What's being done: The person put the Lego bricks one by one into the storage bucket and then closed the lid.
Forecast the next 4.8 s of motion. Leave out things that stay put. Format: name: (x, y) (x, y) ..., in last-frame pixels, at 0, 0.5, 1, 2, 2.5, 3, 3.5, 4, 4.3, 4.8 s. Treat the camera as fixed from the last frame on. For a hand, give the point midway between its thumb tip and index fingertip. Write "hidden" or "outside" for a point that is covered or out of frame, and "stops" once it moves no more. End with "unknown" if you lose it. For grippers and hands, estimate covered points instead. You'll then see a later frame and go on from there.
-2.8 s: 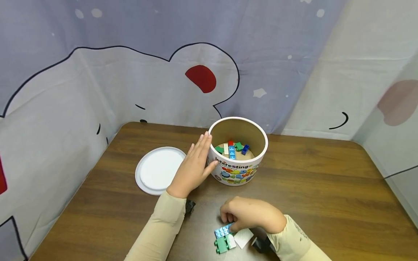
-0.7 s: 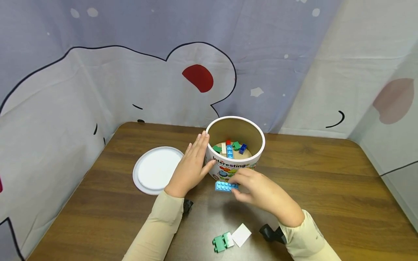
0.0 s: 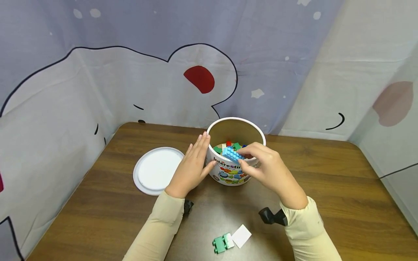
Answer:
long light blue Lego brick: (234, 154) (237, 144) hidden hidden hidden hidden hidden hidden hidden hidden
small green Lego brick: (219, 245) (219, 245) (219, 245) (219, 245) (219, 244) (220, 240) (221, 219) (224, 199) (226, 182) (234, 152)
small green Lego brick: (228, 241) (228, 241) (228, 241) (228, 241) (228, 241) (228, 237) (229, 231) stops
right hand: (236, 157) (240, 145) (244, 150) (221, 217) (217, 244) (217, 239) (219, 218) (222, 199) (224, 181) (234, 153)

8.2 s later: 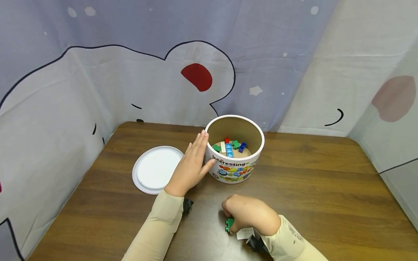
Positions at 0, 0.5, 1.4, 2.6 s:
small green Lego brick: (230, 225) (228, 219) (223, 186) (242, 147)
right hand: (231, 225) (229, 219) (221, 185) (242, 147)

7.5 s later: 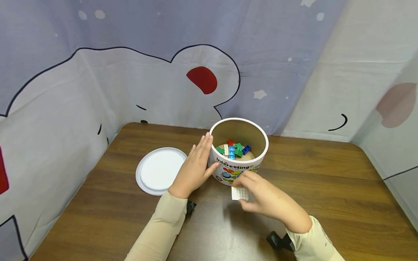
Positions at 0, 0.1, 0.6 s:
flat white Lego plate: (240, 193) (240, 187) (241, 162)
right hand: (235, 192) (236, 186) (237, 161)

